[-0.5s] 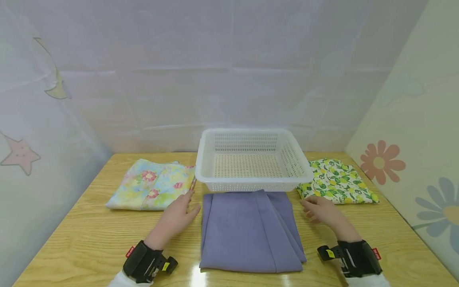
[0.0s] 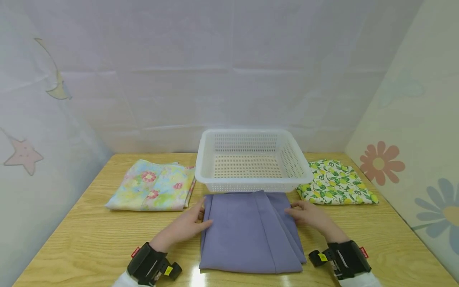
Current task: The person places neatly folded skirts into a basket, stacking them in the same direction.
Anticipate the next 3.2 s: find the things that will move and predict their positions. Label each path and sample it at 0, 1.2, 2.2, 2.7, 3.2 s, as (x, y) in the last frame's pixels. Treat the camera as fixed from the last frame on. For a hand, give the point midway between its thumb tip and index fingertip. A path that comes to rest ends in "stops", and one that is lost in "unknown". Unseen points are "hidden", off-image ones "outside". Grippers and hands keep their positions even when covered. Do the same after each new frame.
folded purple skirt: (251, 231) (246, 232) (248, 229) (250, 224) (250, 219)
left hand: (213, 209) (218, 219) (217, 211) (217, 204) (218, 197)
right hand: (293, 210) (279, 221) (284, 213) (288, 207) (288, 197)

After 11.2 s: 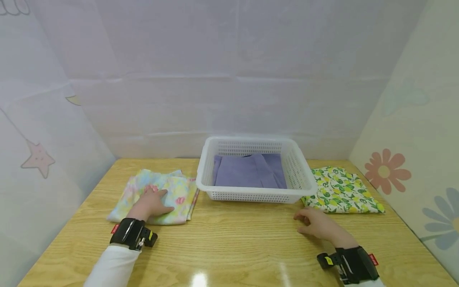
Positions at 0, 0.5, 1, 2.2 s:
folded pastel floral skirt: (155, 197) (155, 212) (165, 232) (237, 241)
left hand: (173, 201) (172, 217) (181, 236) (254, 248)

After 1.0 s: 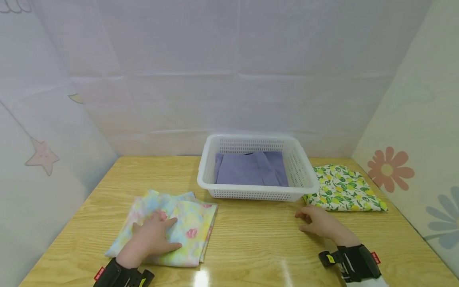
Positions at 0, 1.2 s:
folded pastel floral skirt: (166, 230) (238, 239)
left hand: (183, 234) (255, 246)

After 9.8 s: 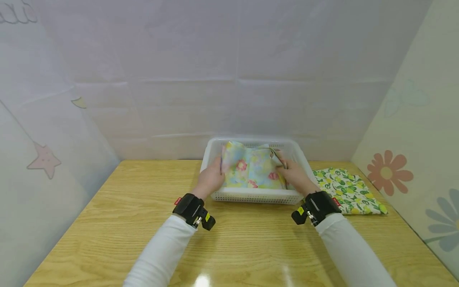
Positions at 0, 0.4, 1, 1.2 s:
left hand: (227, 162) (236, 174) stops

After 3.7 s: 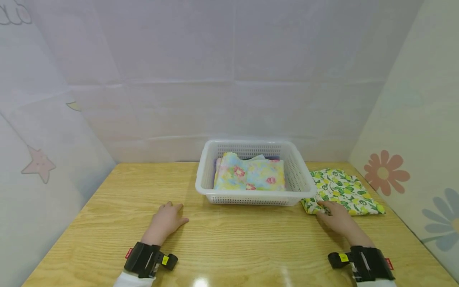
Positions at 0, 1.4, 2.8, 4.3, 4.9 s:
folded lemon-print skirt: (339, 193) hidden (340, 230) (291, 246) (263, 245)

